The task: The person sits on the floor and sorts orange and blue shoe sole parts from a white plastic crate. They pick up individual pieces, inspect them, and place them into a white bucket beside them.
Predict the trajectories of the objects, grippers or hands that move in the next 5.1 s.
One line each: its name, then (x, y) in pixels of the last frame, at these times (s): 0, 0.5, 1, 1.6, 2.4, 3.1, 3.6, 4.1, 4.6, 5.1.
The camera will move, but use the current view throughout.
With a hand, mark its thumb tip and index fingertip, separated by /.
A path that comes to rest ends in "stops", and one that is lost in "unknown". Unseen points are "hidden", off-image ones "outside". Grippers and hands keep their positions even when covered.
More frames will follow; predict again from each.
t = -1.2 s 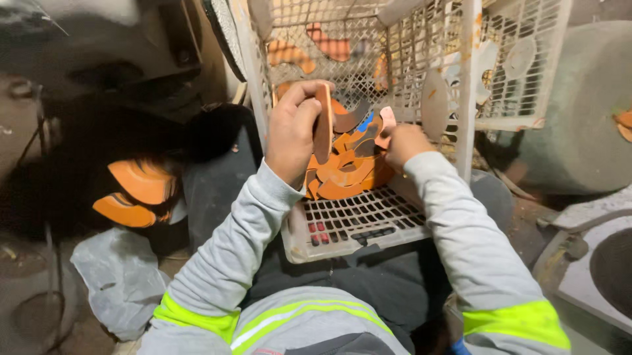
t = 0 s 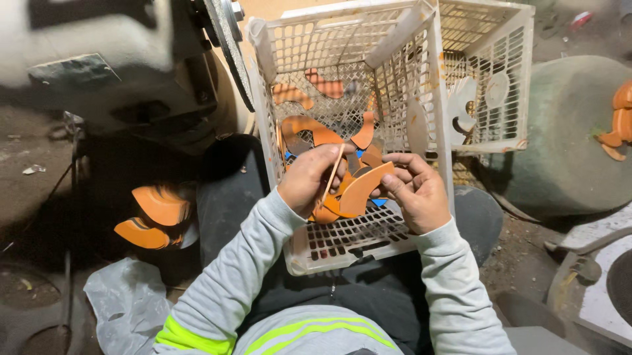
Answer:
curved orange sole piece: (334, 173) (345, 184) (350, 189) (354, 181) (342, 200) (349, 202) (341, 192) (248, 213) (158, 199) (163, 198)
curved orange sole piece: (363, 188) (348, 186) (357, 195) (377, 186) (350, 208) (351, 204) (342, 194) (250, 214) (160, 199) (165, 199)
left hand: (335, 149)/(352, 153) (340, 174)/(355, 163) (337, 174)/(350, 166) (339, 175)/(343, 166) (329, 181)/(344, 172) (336, 172)/(348, 164) (335, 203)/(328, 174) (235, 222)/(233, 205) (136, 202)/(134, 194) (147, 200)/(142, 195)
right hand: (386, 177)/(384, 158) (340, 207)/(353, 191) (363, 194)/(373, 184) (390, 181)/(385, 186) (349, 229)/(355, 202) (356, 239)/(362, 214) (342, 235)/(345, 212) (264, 252)/(247, 231) (315, 228)/(312, 204) (337, 218)/(336, 193)

